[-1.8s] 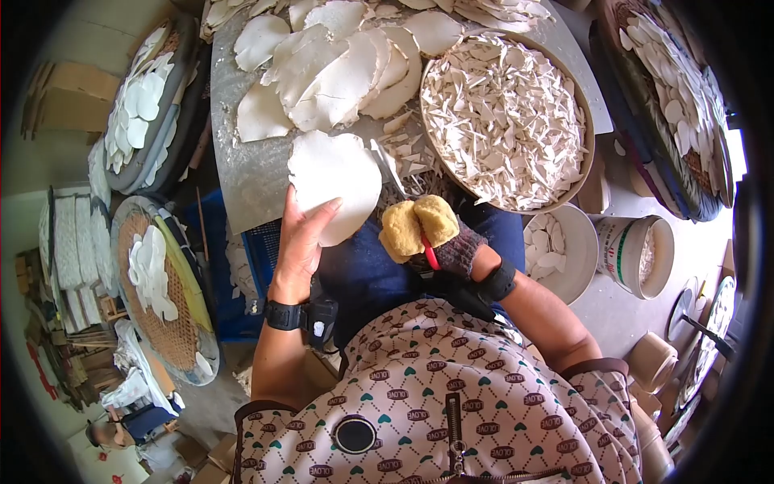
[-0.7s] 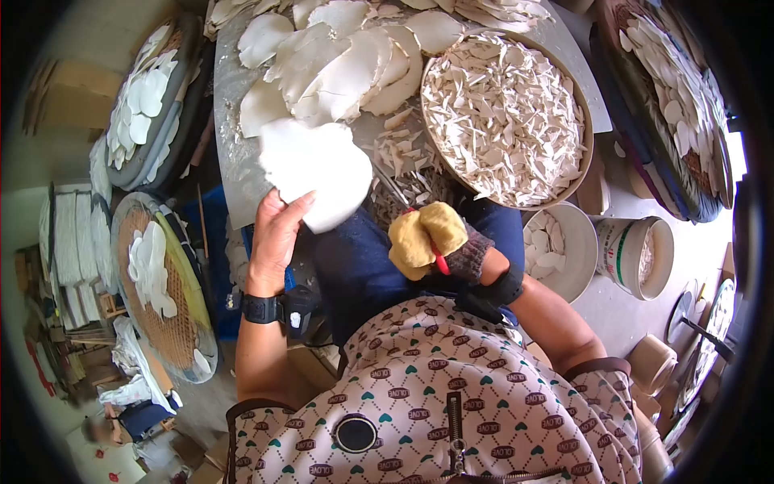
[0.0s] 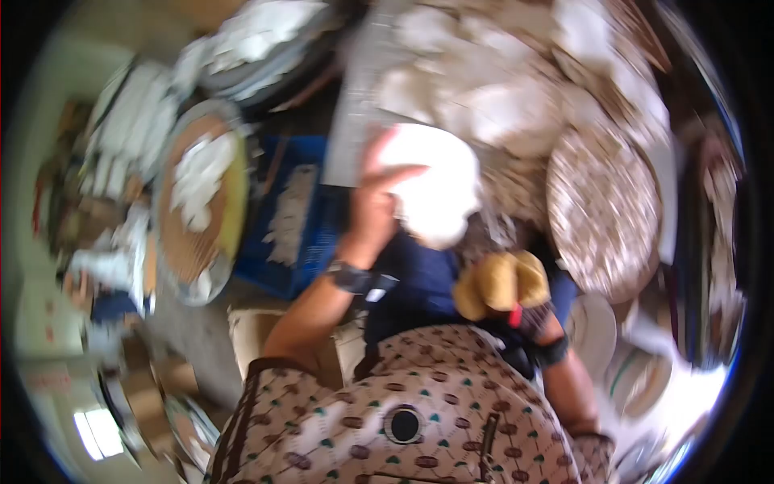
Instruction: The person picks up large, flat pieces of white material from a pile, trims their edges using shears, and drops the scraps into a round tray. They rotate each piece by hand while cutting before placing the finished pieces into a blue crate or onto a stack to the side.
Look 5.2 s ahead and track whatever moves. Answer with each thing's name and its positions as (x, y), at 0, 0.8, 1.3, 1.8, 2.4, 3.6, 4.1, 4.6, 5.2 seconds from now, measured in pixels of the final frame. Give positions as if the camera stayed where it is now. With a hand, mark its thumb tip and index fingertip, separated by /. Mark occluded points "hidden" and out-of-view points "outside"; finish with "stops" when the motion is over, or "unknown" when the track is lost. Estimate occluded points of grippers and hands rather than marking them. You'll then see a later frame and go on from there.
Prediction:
shears with yellow padded handles: (502, 266) (469, 276) (510, 261) (511, 254) (516, 264) (507, 249) (507, 249) (510, 251) (502, 252)
large rounded white slice: (431, 181) (211, 196) (454, 192) (453, 191) (452, 181) (448, 191) (440, 191) (439, 183) (444, 175)
left hand: (408, 185)/(425, 171) (212, 222)/(205, 213) (439, 217)/(435, 189) (435, 210)/(427, 177) (424, 197)/(431, 177) (426, 203)/(427, 179) (422, 200)/(405, 169) (434, 190)/(409, 148) (444, 186)/(421, 149)
right hand: (509, 260)/(487, 268) (459, 286)/(454, 286) (510, 264)/(495, 255) (511, 256)/(492, 252) (509, 272)/(498, 267) (484, 267)/(485, 244) (493, 259)/(485, 244) (505, 264)/(492, 254) (483, 275)/(480, 256)

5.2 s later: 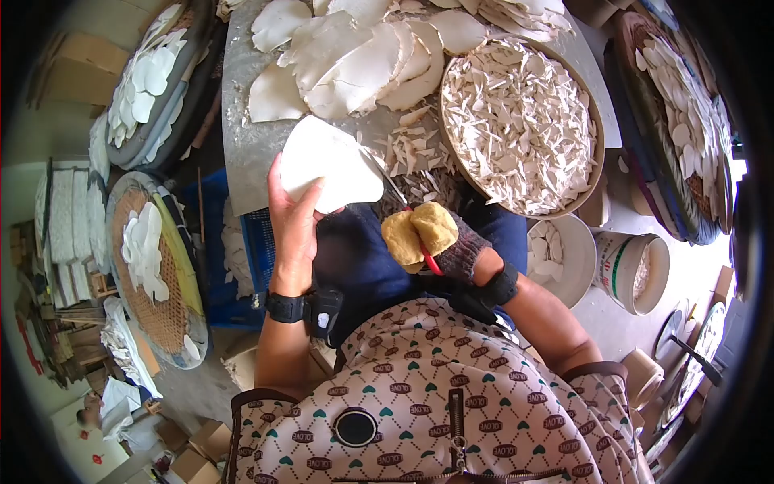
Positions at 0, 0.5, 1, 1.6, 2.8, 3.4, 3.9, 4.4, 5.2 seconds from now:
shears with yellow padded handles: (414, 219) (413, 221) (413, 225) (415, 209) (421, 221) (427, 225) (426, 230) (428, 222) (425, 240)
large rounded white slice: (328, 165) (335, 170) (344, 183) (355, 201) (335, 185) (202, 124) (152, 76) (152, 76) hidden
large cracked white slice: (319, 46) (319, 46) (319, 46) (319, 46) (319, 46) (319, 46) (319, 46) (313, 48) (147, 141)
left hand: (321, 180)/(289, 152) (328, 182)/(304, 150) (336, 198)/(312, 160) (338, 217)/(333, 166) (301, 191)/(292, 166) (153, 150)/(161, 146) (132, 172)/(135, 158) (341, 86)/(332, 51) (138, 172)/(136, 166)
right hand: (401, 251)/(392, 232) (401, 253)/(396, 234) (399, 244)/(394, 238) (403, 236)/(394, 221) (427, 230)/(413, 224) (420, 241)/(413, 236) (425, 245)/(418, 238) (440, 238)/(429, 241) (432, 251)/(423, 254)

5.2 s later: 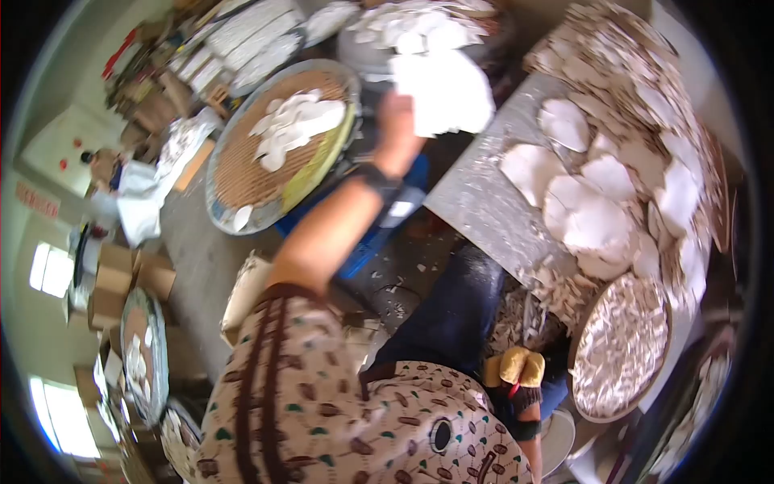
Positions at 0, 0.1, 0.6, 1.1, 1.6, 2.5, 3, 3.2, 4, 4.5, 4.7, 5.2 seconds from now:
shears with yellow padded handles: (518, 356) (516, 358) (529, 357) (533, 361) (533, 361) (539, 345) (537, 348) (537, 343) (558, 322) (559, 319) (555, 319) (557, 344)
large cracked white slice: (444, 91) (400, 106) (521, 242) (542, 265) (542, 274) (552, 280) (542, 274) (535, 267) (547, 268) (550, 269) (550, 270) (535, 285)
left hand: (429, 103)/(429, 97) (380, 116)/(383, 109) (490, 244)/(495, 224) (511, 258)/(519, 250) (519, 259)/(530, 253) (531, 291)/(535, 268) (533, 278)/(536, 254) (534, 278)/(539, 255) (549, 274)/(558, 249) (552, 275)/(560, 250) (554, 275)/(564, 252) (536, 288)/(548, 262)
right hand: (515, 366)/(507, 362) (513, 365)/(505, 361) (519, 361)/(516, 356) (512, 376)/(524, 356) (527, 370)/(525, 357) (535, 349)/(530, 335) (522, 355)/(520, 344) (521, 352)/(521, 339) (536, 331)/(542, 320) (540, 325)/(548, 312) (538, 322)/(546, 307) (539, 356)/(546, 345)

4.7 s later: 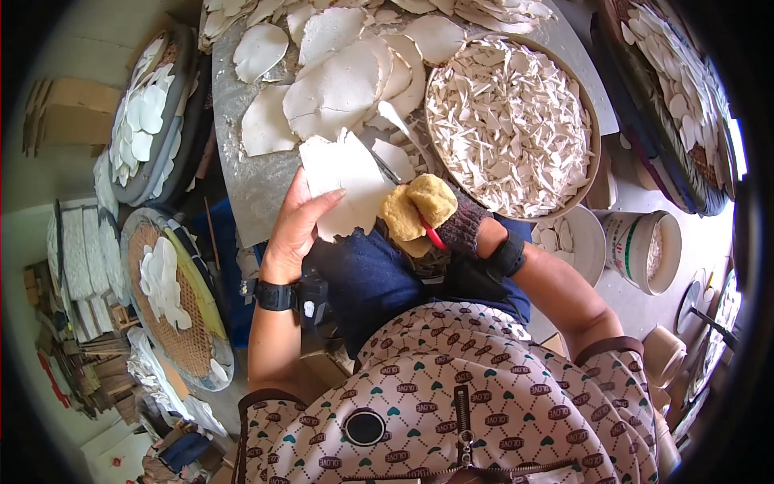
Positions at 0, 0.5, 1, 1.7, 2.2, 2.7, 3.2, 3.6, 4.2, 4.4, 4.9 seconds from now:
shears with yellow padded handles: (411, 197) (427, 225) (432, 234) (437, 240) (426, 255) (425, 253) (435, 230) (443, 229) (435, 229) (435, 231) (427, 243)
large cracked white slice: (343, 184) (346, 214) (356, 206) (349, 198) (311, 191) (319, 194) (362, 211) (371, 213) (353, 178) (354, 176) (341, 170)
left hand: (341, 191)/(333, 158) (337, 225)/(330, 184) (338, 229)/(325, 188) (331, 216)/(324, 187) (291, 211)/(298, 203) (294, 211)/(296, 198) (342, 226)/(332, 202) (353, 228)/(332, 192) (357, 198)/(308, 173) (360, 195)/(315, 164) (338, 192)/(305, 170)
right hand: (400, 220)/(390, 201) (425, 253)/(418, 239) (426, 261)/(417, 250) (430, 261)/(426, 252) (438, 262)/(420, 255) (425, 273)/(409, 261) (425, 246)/(421, 240) (437, 243)/(424, 238) (428, 248)/(422, 239) (430, 249)/(426, 239) (420, 260)/(417, 251)

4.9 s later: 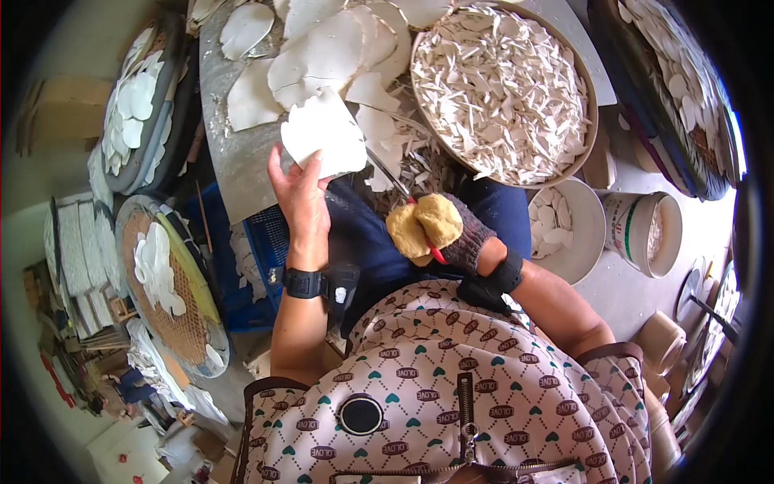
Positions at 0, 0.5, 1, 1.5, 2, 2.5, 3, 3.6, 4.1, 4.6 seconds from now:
shears with yellow padded handles: (416, 211) (426, 183) (435, 196) (443, 192) (451, 192) (442, 199) (439, 212) (430, 237) (431, 205) (428, 203)
large cracked white slice: (324, 136) (357, 162) (350, 145) (363, 144) (379, 151) (371, 167) (155, 125) hidden hidden hidden
small jagged white piece: (381, 143) (381, 143) (381, 143) (381, 143) (381, 143) (381, 143) (381, 143) (372, 140) (341, 144) (326, 126)
left hand: (320, 157)/(287, 138) (337, 189)/(315, 157) (340, 165)/(318, 137) (350, 158)/(332, 129) (365, 165)/(351, 131) (355, 180)/(343, 141) (174, 151)/(171, 131) (362, 128)/(356, 128) (328, 126)/(325, 111) (327, 160)/(329, 145)
right hand: (409, 229)/(406, 220) (417, 209)/(407, 189) (427, 222)/(424, 208) (434, 215)/(431, 205) (444, 219)/(436, 205) (435, 220)/(427, 210) (440, 227)/(429, 219) (424, 253)/(412, 240) (428, 219)/(417, 218) (440, 207)/(421, 204)

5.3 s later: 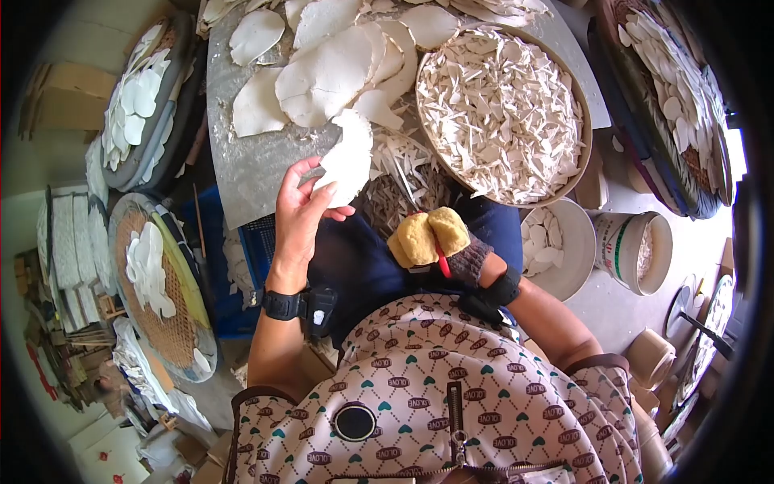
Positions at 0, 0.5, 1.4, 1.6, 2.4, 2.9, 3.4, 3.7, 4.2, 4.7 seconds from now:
shears with yellow padded handles: (423, 223) (415, 197) (386, 188) (388, 189) (399, 207) (398, 223) (390, 225) (382, 233) (385, 231) (387, 227)
small jagged white piece: (346, 159) (354, 148) (328, 137) (332, 139) (345, 178) (335, 176) (338, 192) (322, 190) (331, 189) (340, 197)
left hand: (335, 184)/(323, 163) (337, 161)/(319, 144) (322, 140)/(310, 123) (325, 142)/(313, 124) (336, 182)/(328, 156) (322, 176)/(316, 155) (321, 185)/(317, 162) (313, 185)/(304, 163) (325, 183)/(316, 159) (334, 192)/(329, 170)
right hand: (434, 223)/(418, 221) (405, 222)/(389, 212) (376, 213)/(368, 205) (376, 209)/(369, 203) (389, 228)/(376, 218) (388, 249)/(381, 239) (381, 247)/(372, 242) (375, 247)/(368, 254) (377, 247)/(368, 246) (375, 252)/(370, 244)

